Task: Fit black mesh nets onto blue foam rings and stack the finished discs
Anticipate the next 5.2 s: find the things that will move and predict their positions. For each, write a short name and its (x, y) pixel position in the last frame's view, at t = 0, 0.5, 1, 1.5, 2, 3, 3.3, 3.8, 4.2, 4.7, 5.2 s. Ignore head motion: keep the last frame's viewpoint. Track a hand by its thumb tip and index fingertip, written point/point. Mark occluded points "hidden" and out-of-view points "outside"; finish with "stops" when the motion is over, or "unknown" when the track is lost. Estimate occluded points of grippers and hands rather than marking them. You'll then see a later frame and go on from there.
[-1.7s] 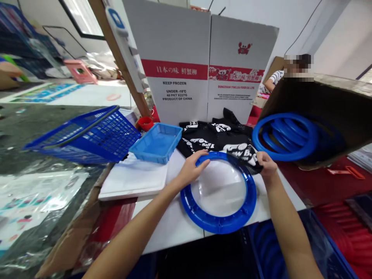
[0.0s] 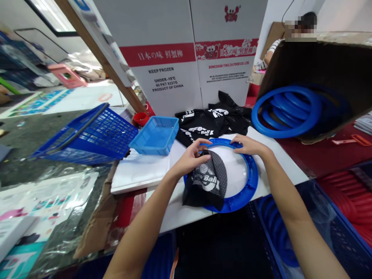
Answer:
blue ring: (221, 175) (218, 187) (218, 186) (218, 186) (219, 186) (218, 192) stops
black mesh net with white Throw Ball logo: (206, 181) (214, 186) (219, 181) (218, 182) (219, 182) (218, 184) stops
left hand: (211, 158)/(210, 147) (219, 161)/(221, 154) (218, 190)/(226, 164) (217, 191)/(224, 174) (223, 190)/(223, 165) (214, 158)/(214, 159) (212, 153)/(212, 155) (211, 151)/(212, 153) stops
right hand: (233, 150)/(230, 145) (220, 150)/(217, 153) (225, 159)/(227, 156) (225, 161)/(223, 157) (227, 160)/(222, 156) (223, 159)/(223, 159) (220, 157)/(218, 155) (221, 154)/(216, 156) stops

